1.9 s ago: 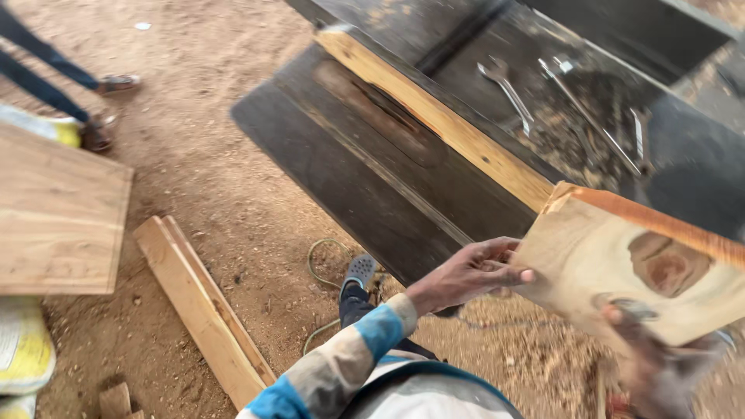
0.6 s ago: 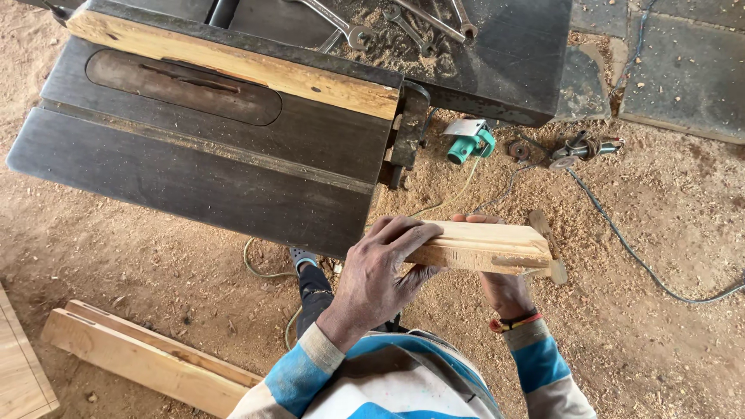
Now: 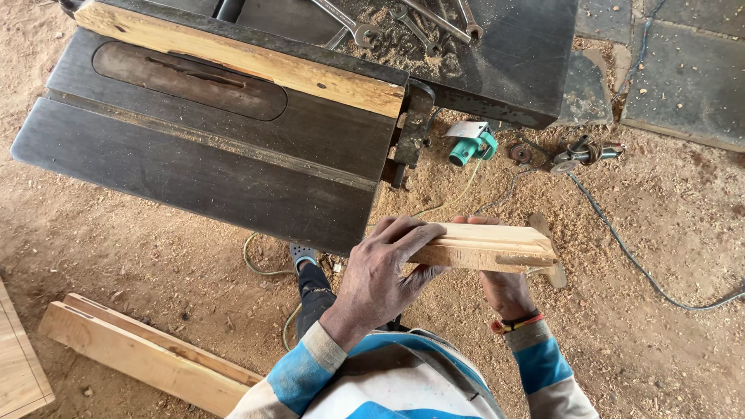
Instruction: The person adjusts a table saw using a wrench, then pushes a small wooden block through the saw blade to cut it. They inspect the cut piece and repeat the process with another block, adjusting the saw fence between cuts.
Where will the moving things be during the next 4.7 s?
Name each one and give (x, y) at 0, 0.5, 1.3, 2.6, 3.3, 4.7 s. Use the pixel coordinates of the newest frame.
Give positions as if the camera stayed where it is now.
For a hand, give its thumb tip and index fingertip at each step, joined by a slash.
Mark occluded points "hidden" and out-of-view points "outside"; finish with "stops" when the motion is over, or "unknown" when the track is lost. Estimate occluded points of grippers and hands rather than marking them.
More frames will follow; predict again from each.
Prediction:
square wooden block with knots: (480, 247) (479, 247) (298, 234) (524, 56) (512, 64) (512, 64)
large shiny open-end wrench: (339, 15) (339, 15) (339, 15) (333, 32) (368, 28) (448, 23)
small silver open-end wrench: (338, 37) (338, 37) (338, 37) hidden (352, 65) (424, 20)
dull steel open-end wrench: (416, 30) (416, 30) (416, 30) (416, 30) hidden (442, 169)
left hand: (443, 274)/(440, 228) (439, 273)/(435, 230) (240, 237)/(262, 239) (353, 23)/(337, 15) (352, 60)/(346, 60) (406, 164)/(430, 104)
right hand: (481, 260)/(474, 221) (475, 259)/(472, 222) (427, 137)/(424, 144) (541, 35)/(557, 31) (395, 38)/(392, 33) (458, 164)/(439, 179)

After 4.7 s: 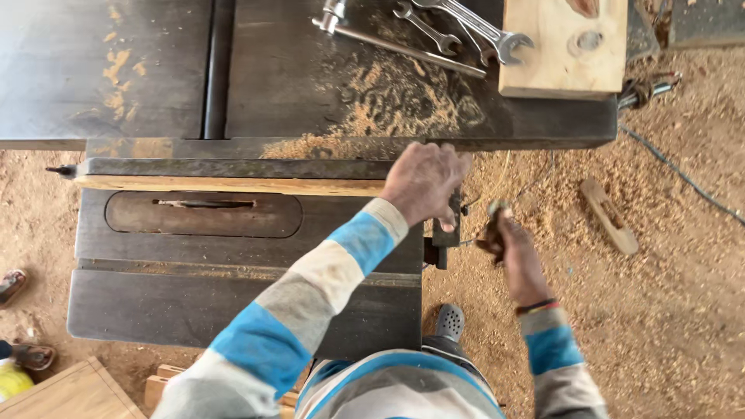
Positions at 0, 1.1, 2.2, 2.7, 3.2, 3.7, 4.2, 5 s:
dull steel open-end wrench: (495, 227) (467, 212) (467, 208) (473, 215) (485, 205) (503, 190) (238, 37) (40, 154)
left hand: (451, 234)/(458, 153) (457, 227)/(462, 154) (456, 246)/(467, 182) (456, 243)/(466, 183) (487, 254)/(493, 233) (177, 360)/(178, 358) (69, 235)/(53, 234) (90, 200)/(117, 216)
right hand: (510, 211)/(491, 231) (478, 193)/(462, 216) (471, 206)/(449, 204) (475, 215)/(454, 210) (456, 207)/(456, 209) (497, 151)/(495, 160) (276, 34)/(290, 18) (58, 132)/(67, 133)

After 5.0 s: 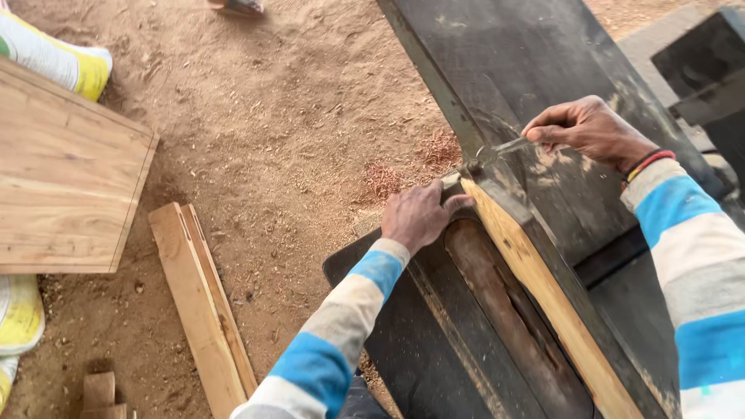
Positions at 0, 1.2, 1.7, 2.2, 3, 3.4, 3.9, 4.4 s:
dull steel open-end wrench: (518, 143) (499, 158) (499, 148) (495, 140) (495, 148) (494, 150) outside hidden
left hand: (472, 200)/(439, 200) (469, 194)/(443, 190) (481, 197)/(462, 182) (483, 199)/(455, 190) (478, 205)/(452, 198) (479, 202)/(450, 199) (459, 218)/(445, 196) outside
right hand: (534, 135)/(527, 133) (492, 168)/(523, 171) (505, 153)/(527, 147) (500, 161)/(511, 140) (496, 163)/(510, 141) (508, 146)/(522, 133) outside outside

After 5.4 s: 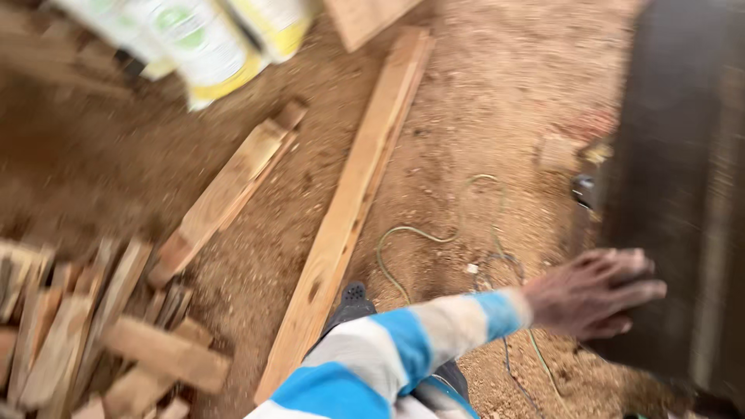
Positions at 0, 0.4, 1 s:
left hand: (619, 325)/(647, 287) (430, 230)/(430, 230) (460, 163)/(462, 160)
right hand: (608, 248)/(615, 244) (457, 194)/(456, 189) (485, 175)/(479, 178)

